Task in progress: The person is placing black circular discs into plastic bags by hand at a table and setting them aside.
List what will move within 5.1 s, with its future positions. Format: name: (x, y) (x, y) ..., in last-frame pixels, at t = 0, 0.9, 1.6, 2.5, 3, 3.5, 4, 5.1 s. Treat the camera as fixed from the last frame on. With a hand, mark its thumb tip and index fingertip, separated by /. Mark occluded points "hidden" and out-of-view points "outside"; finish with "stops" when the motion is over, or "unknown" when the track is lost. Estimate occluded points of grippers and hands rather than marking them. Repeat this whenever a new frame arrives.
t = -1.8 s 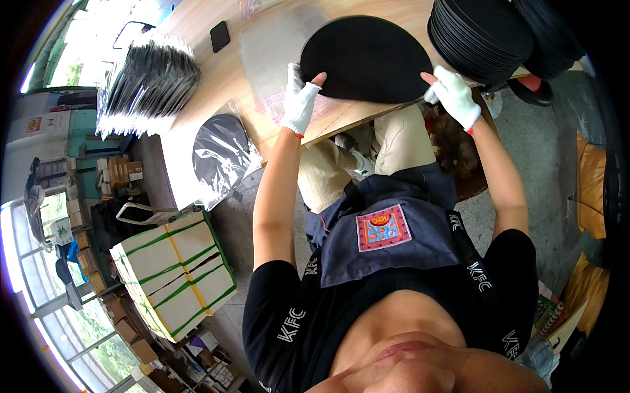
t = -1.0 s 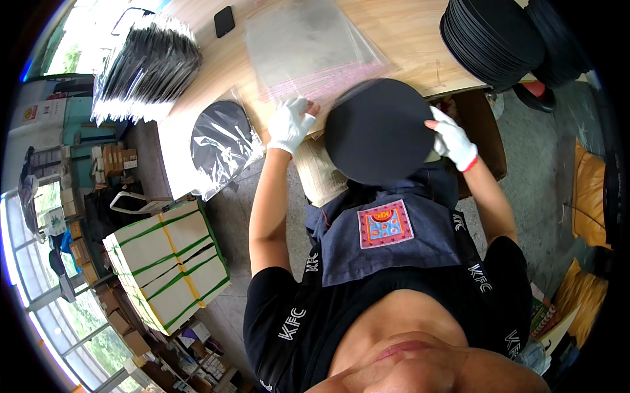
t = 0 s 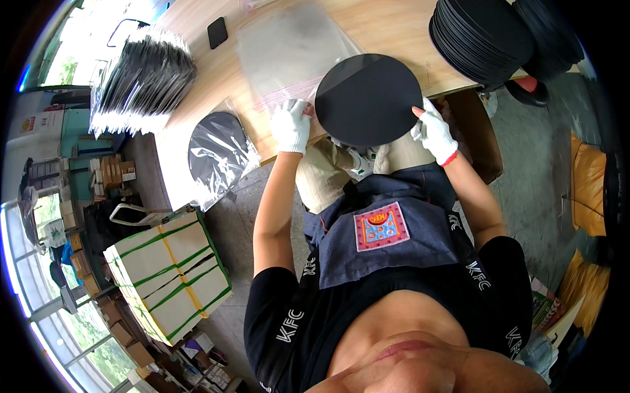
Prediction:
black circular disc: (368, 100) (376, 95) (326, 79) (328, 84) (326, 83) (331, 104) (332, 109) (189, 147)
clear plastic bag: (300, 59) (369, 93) (326, 90) (329, 98) (328, 92) (331, 106) (332, 111) (190, 150)
left hand: (303, 113)/(308, 105) (369, 144)/(373, 145) (329, 157)/(334, 155) (311, 171)/(312, 172) (315, 160)/(319, 154) (295, 161)/(301, 165) (315, 174)/(321, 169) (189, 192)/(193, 185)
right hand: (414, 109)/(408, 99) (408, 139)/(408, 131) (358, 149)/(352, 152) (482, 137)/(485, 142) (403, 101)/(386, 91) (391, 103)/(395, 101) (370, 133)/(364, 116) (489, 22)/(485, 9)

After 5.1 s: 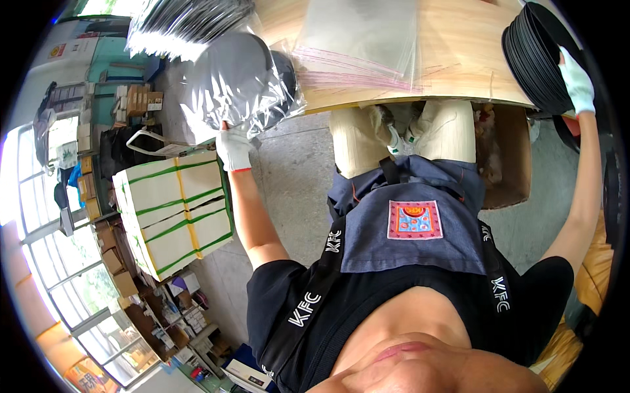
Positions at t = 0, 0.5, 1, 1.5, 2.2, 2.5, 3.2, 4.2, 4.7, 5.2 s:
black circular disc: (231, 81) (262, 87) stops
clear plastic bag: (231, 84) (264, 88) (264, 94) stops
black circular disc: (556, 51) (566, 73) (520, 51) (427, 44) (414, 107) (418, 113) (434, 75) (391, 51) (386, 56) (386, 56)
clear plastic bag: (356, 41) (356, 41) (356, 41) (356, 41) (384, 29) (385, 30) (419, 60) (392, 61) (386, 72) (387, 72)
left hand: (220, 126)/(226, 120) (269, 110)/(264, 108) (419, 59)/(409, 37) (389, 49)/(376, 34) (365, 55)/(366, 51) (358, 49)/(364, 45) (400, 123)/(411, 115) (373, 125)/(375, 127) (359, 136)/(365, 140) (351, 138)/(356, 143)
right hand: (559, 57)/(559, 44) (584, 127)/(582, 126) (567, 97)/(570, 82) (482, 73)/(484, 65) (466, 107)/(454, 92) (471, 112)/(458, 96) (452, 118)/(453, 111) (413, 132)/(401, 131) (371, 139)/(372, 134) (523, 129)/(518, 134)

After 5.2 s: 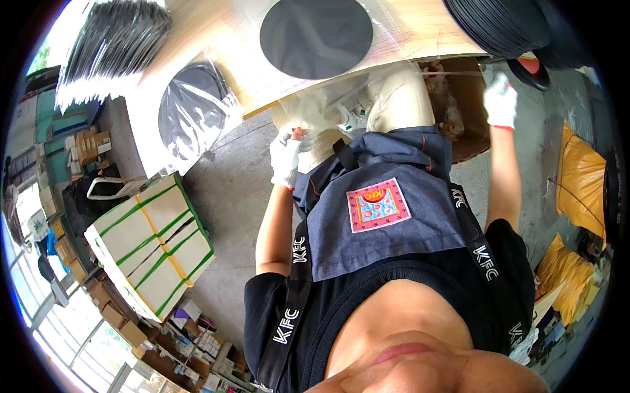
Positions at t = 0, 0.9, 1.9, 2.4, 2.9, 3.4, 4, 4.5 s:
black circular disc: (316, 35) (318, 57) (310, 59) (179, 87) (196, 109) (191, 108) stops
clear plastic bag: (320, 51) (318, 56) (310, 58) (180, 91) (199, 111) (193, 111) stops
left hand: (297, 130)/(304, 133) (286, 116)/(293, 122) (316, 102)/(316, 99) (177, 144)/(185, 136) (183, 161)/(188, 170) (191, 138)/(169, 139) (233, 89)/(216, 67) (300, 50)/(295, 25)
right hand: (479, 79)/(474, 84) (387, 60)/(387, 54) (334, 93)/(323, 65) (359, 45)/(353, 26) (348, 41)/(342, 20) outside (505, 12)/(509, 3) (518, 44)/(518, 30)

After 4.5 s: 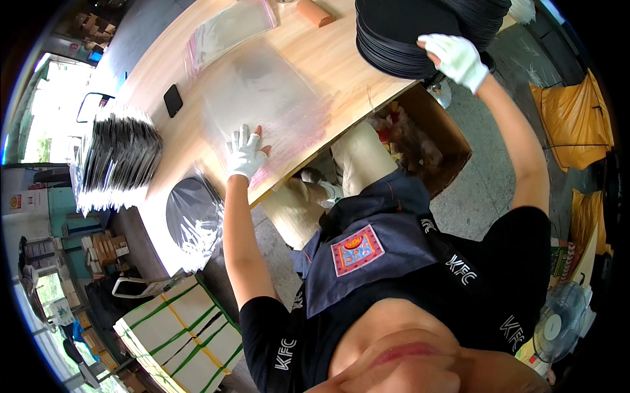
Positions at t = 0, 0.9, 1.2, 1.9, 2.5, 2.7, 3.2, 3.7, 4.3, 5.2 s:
black circular disc: (408, 18) (309, 107) (336, 95) (306, 128) (329, 123) (315, 107) (304, 107) (304, 109) (299, 109) (312, 132)
clear plastic bag: (264, 108) (264, 108) (264, 108) (260, 119) (320, 124) (318, 113) (310, 124) (308, 123) (303, 119) (309, 136)
left hand: (267, 150)/(257, 129) (274, 131)/(259, 117) (274, 143)/(268, 132) (258, 162)/(259, 157) (328, 185)/(328, 183) (327, 185)/(329, 185) (304, 195)/(308, 188) (301, 194)/(306, 192) (298, 186)/(305, 173) (280, 200)/(285, 197)
right hand: (429, 54)/(421, 41) (358, 103)/(363, 89) (389, 100)/(381, 88) (342, 124)/(336, 116) (361, 155)/(359, 149) (350, 142)/(342, 135) (324, 186)/(320, 182) (358, 139)/(358, 144) (380, 119)/(365, 105) (354, 132)/(350, 117)

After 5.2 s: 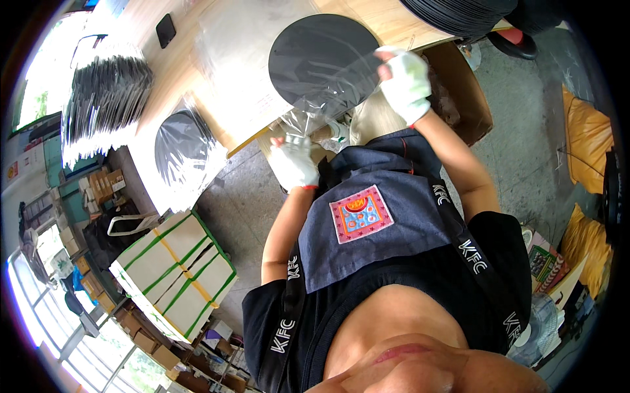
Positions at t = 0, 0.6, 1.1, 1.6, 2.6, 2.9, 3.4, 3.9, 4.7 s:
black circular disc: (326, 65) (300, 59) (183, 155) (189, 147) (182, 154) stops
clear plastic bag: (323, 69) (300, 61) (186, 156) (193, 149) (186, 157) stops
black circular disc: hidden outside outside outside (329, 27) (345, 34) (338, 91) (325, 57) (321, 55)
clear plastic bag: hidden hidden (262, 39) (262, 39) (262, 39) (262, 39) (259, 28) (254, 38) (316, 54)
left hand: (279, 136)/(286, 132) (294, 102)/(296, 95) (181, 193)/(184, 187) (209, 200)/(214, 205) (278, 39)/(253, 19) (278, 51)/(268, 37) (261, 57)/(264, 51) (263, 86)/(264, 81) (332, 118)/(335, 117)
right hand: (377, 73)/(374, 55) outside outside outside (410, 34)/(414, 32) (417, 53)/(412, 50) (398, 75)/(383, 62) (377, 75)/(371, 60) (365, 106)/(351, 103)

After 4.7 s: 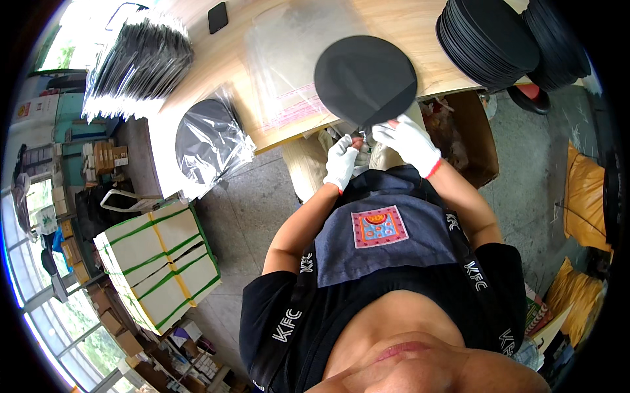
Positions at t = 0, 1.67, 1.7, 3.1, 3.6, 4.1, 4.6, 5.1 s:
black circular disc: (365, 81) (313, 70) (314, 69) (324, 96) (327, 103) (328, 98) (185, 111) (210, 139)
clear plastic bag: (359, 79) (320, 87) (320, 87) (324, 100) (326, 105) (328, 101) (185, 117) (213, 141)
left hand: (358, 142)/(360, 141) (314, 154)/(320, 155) (314, 155)/(320, 155) (290, 159)/(292, 158) (274, 168)/(280, 163) (323, 142)/(326, 137) (179, 171)/(183, 167) (194, 183)/(199, 182)
right hand: (391, 136)/(379, 131) (324, 153)/(327, 152) (321, 155)/(324, 153) (385, 110)/(385, 100) (379, 110)/(378, 97) (431, 76)/(436, 58) (489, 35)/(489, 18) (510, 77)/(515, 60)

